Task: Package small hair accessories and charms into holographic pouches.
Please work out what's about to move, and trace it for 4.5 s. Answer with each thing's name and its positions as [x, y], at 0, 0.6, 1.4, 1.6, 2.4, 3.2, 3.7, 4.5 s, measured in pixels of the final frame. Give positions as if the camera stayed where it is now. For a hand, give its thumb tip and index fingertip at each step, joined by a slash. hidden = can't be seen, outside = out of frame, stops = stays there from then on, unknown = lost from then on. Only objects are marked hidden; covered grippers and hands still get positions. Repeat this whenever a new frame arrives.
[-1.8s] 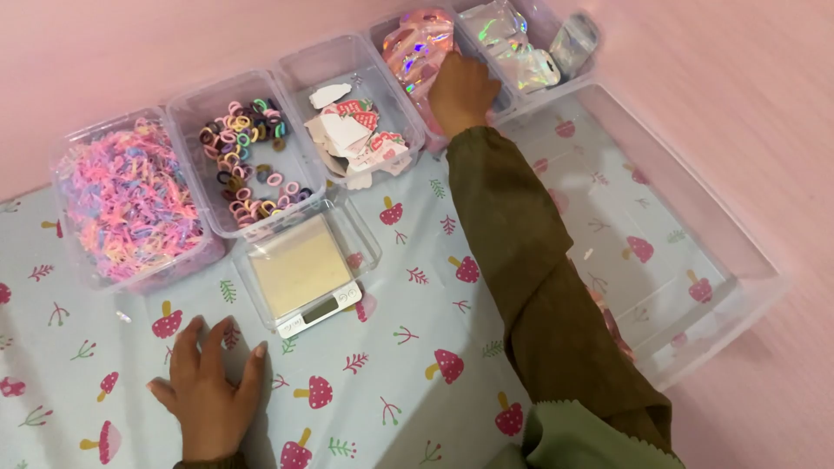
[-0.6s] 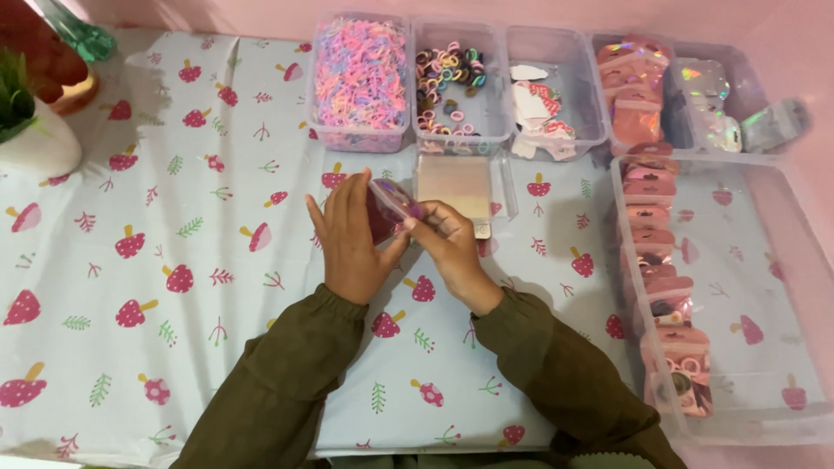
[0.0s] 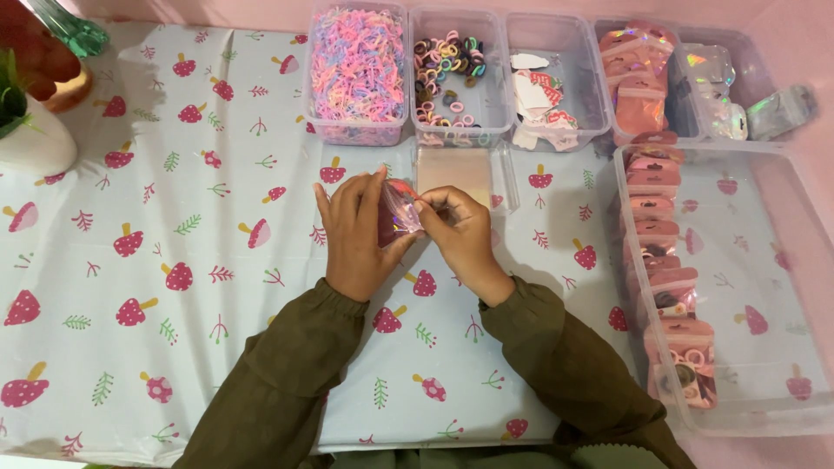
pink holographic pouch: [397, 212] [395, 174] [375, 184] [377, 185] [382, 189] [417, 200] [418, 198] [413, 193]
white and pink printed card: hidden hidden [536, 104] [534, 108] [539, 92] [421, 197] [418, 201] hidden
left hand: [415, 230]/[382, 171] [409, 189]/[378, 141] [389, 200]/[360, 157] [392, 200]/[361, 158] [396, 202]/[369, 159] [420, 219]/[408, 165] [418, 215]/[406, 167] [419, 211]/[405, 168]
right hand: [414, 205]/[412, 204] [514, 134]/[508, 143] [535, 126]/[547, 111] [542, 116]/[542, 113] [546, 100]/[545, 76] [425, 189]/[430, 165] [412, 210]/[413, 185] [414, 202]/[407, 194]

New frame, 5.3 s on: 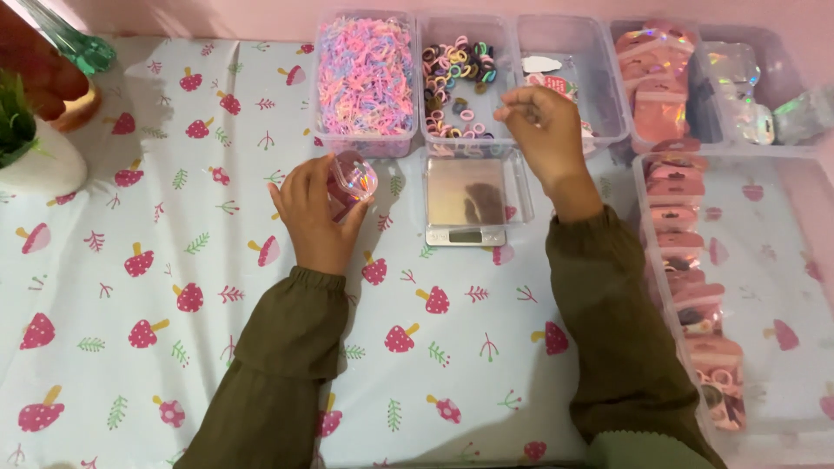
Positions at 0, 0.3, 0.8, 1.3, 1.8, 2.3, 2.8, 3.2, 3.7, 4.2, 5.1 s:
pink holographic pouch: [351, 182] [350, 195] [347, 195] [351, 195] [356, 198] [361, 197] [362, 198] [373, 200] [407, 216] [402, 219] [434, 239]
bunch of small colorful hair ties: hidden hidden [435, 83] [466, 71] [474, 97] [471, 104] [473, 108] [459, 143] [436, 198] [437, 200] [451, 205]
left hand: [369, 200]/[333, 160] [370, 207]/[332, 167] [369, 209]/[329, 171] [372, 209]/[334, 170] [377, 215]/[339, 171] [379, 214]/[341, 168] [381, 215]/[344, 170] [391, 220]/[359, 174] [428, 241]/[397, 185] [420, 240]/[389, 187] [451, 265]/[425, 209]
right hand: [506, 113]/[502, 102] [464, 97]/[465, 81] [432, 100]/[428, 84] [473, 69]/[467, 64] [467, 80]/[465, 73] [471, 100]/[472, 88] [472, 92]/[473, 88] [452, 117]/[447, 124] [423, 191]/[415, 179] [412, 195]/[411, 189] [452, 168]/[437, 160]

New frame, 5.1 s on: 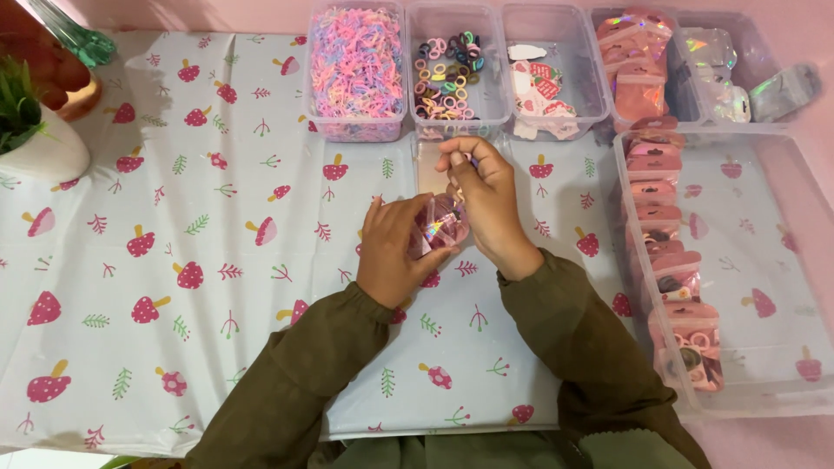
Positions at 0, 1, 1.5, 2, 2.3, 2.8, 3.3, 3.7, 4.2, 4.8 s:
pink holographic pouch: [439, 225] [421, 211] [416, 211] [423, 217] [423, 218] [422, 214] [420, 211] [419, 211] [424, 220] [430, 219]
bunch of small colorful hair ties: [455, 190] [444, 188] [462, 190] [450, 191] [446, 203] [453, 204] [454, 202] [473, 189] [448, 206] [442, 214]
left hand: [455, 250]/[430, 196] [438, 237]/[408, 184] [436, 235]/[405, 182] [441, 241]/[412, 187] [441, 240]/[412, 186] [441, 238]/[411, 186] [436, 234]/[407, 183] [437, 235]/[409, 185] [442, 240]/[416, 195] [446, 244]/[421, 191]
right hand: [456, 155]/[441, 147] [446, 179]/[434, 181] [458, 173]/[440, 155] [431, 198]/[425, 181] [427, 191]/[422, 175] [433, 185]/[428, 174] [433, 178]/[430, 171] [464, 169]/[441, 154] [434, 171]/[415, 159] [456, 172]/[447, 126]

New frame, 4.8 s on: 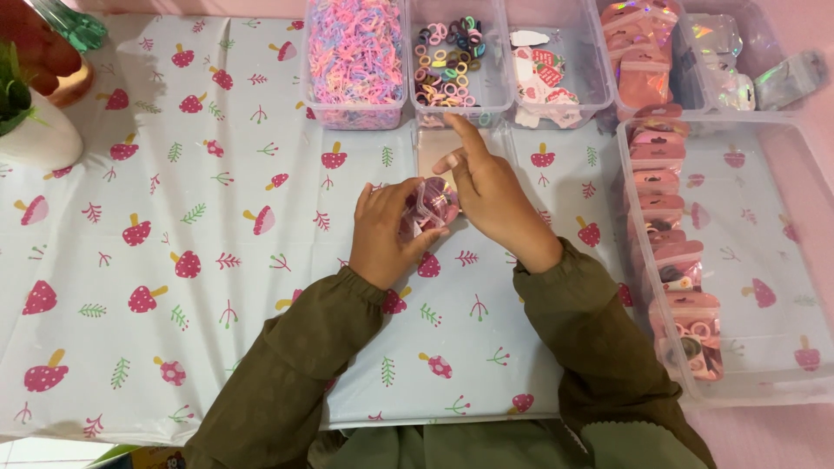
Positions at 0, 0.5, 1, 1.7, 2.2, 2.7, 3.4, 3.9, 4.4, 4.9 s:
pink holographic pouch: [430, 208] [436, 215] [438, 217] [430, 207] [430, 207] [403, 194] [358, 179] [370, 180] [372, 185] [379, 196]
bunch of small colorful hair ties: [442, 203] [442, 210] [440, 215] [436, 205] [429, 208] [398, 200] [355, 186] [368, 186] [367, 196] [376, 205]
small pink hair tie: hidden hidden hidden hidden hidden hidden hidden hidden [386, 165] [379, 196]
left hand: [446, 234]/[421, 181] [449, 242]/[431, 188] [449, 242]/[431, 187] [449, 233]/[423, 181] [446, 233]/[421, 180] [427, 214]/[390, 170] [381, 196]/[338, 151] [390, 198]/[355, 161] [395, 199]/[358, 159] [395, 205]/[372, 170]
right hand: [457, 160]/[447, 112] [446, 171]/[437, 111] [437, 200]/[436, 116] [462, 171]/[457, 125] [466, 146]/[453, 116] [533, 104]/[534, 90] [463, 92]/[448, 101] [450, 89]/[453, 92] [395, 170]/[394, 165] [382, 211]/[380, 202]

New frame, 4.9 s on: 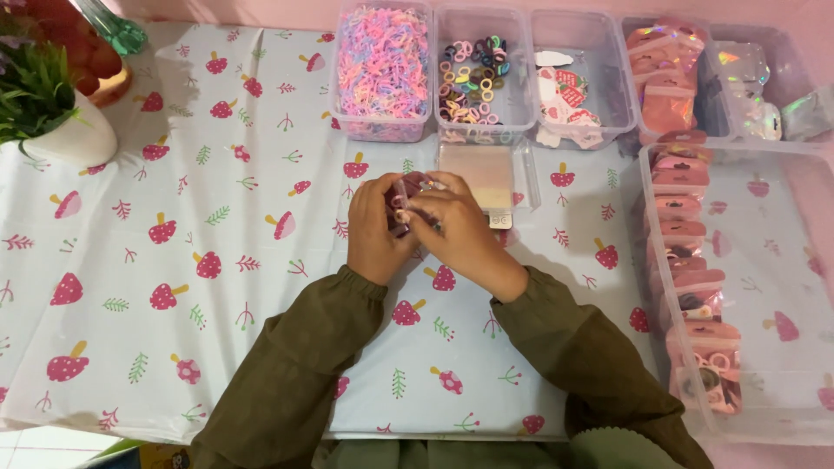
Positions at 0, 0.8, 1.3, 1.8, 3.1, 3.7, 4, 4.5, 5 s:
pink holographic pouch: [405, 205] [411, 199] [426, 222] [435, 227] [444, 220] [648, 281] [790, 342] [729, 356] [712, 333]
white and pink printed card: hidden hidden [427, 241] [436, 248] [448, 240] [652, 305] [800, 366] [733, 377] [713, 350]
bunch of small colorful hair ties: [401, 212] [413, 208] [427, 232] [436, 239] [444, 227] [653, 294] [810, 349] [723, 365] [706, 338]
left hand: [419, 214]/[400, 178] [406, 201]/[401, 180] [418, 207]/[419, 199] [427, 209]/[426, 202] [409, 195]/[421, 216] [397, 182]/[407, 185] [393, 183]/[405, 186] [395, 205]/[387, 171] [410, 214]/[394, 188]
right hand: [407, 219]/[406, 210] [415, 197]/[421, 172] [430, 204]/[441, 178] [438, 207]/[452, 183] [457, 194]/[453, 190] [673, 258]/[654, 251] outside/[817, 310] [719, 389]/[750, 323] [699, 359]/[766, 301]

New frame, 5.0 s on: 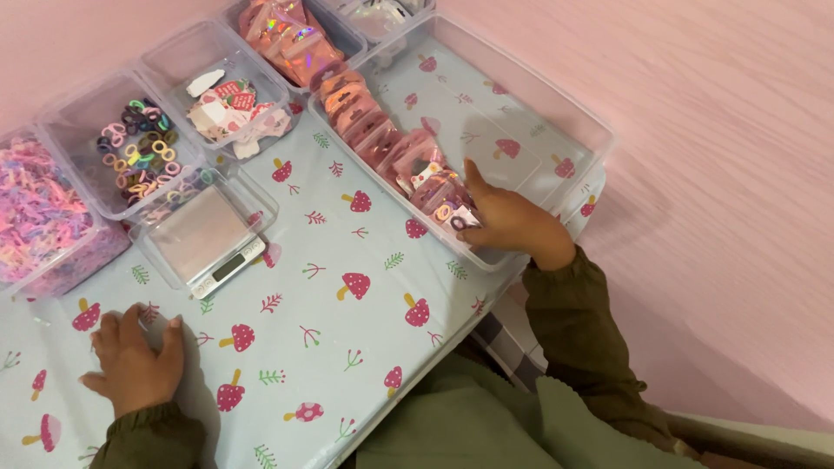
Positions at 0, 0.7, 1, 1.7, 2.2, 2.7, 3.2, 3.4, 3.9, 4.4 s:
pink holographic pouch: [451, 211] [457, 218] [469, 215] [471, 224] [470, 225] [475, 233] stops
white and pink printed card: [461, 221] [468, 233] [483, 223] [483, 238] stops
bunch of small colorful hair ties: [451, 218] [459, 227] [476, 218] [473, 228] stops
pink holographic pouch: [310, 60] [310, 60] [310, 60] [310, 60] [310, 60] [310, 60] [310, 60] [310, 60] [309, 49] [155, 115]
left hand: [172, 321]/[144, 310] [173, 322]/[143, 312] [172, 322]/[144, 312] [170, 323]/[139, 313] [170, 324]/[139, 312] [167, 321]/[136, 309] [163, 330]/[137, 314] [155, 334]/[136, 319] [160, 334]/[141, 321] [145, 330]/[124, 319]
right hand: [459, 236]/[466, 157] [458, 214]/[443, 149] [481, 202]/[446, 159] [492, 223]/[457, 180] [485, 210]/[453, 166] [402, 152]/[406, 141] [334, 41]/[334, 28] [340, 49]/[339, 36] [339, 38]/[331, 30] [187, 108]/[183, 100]

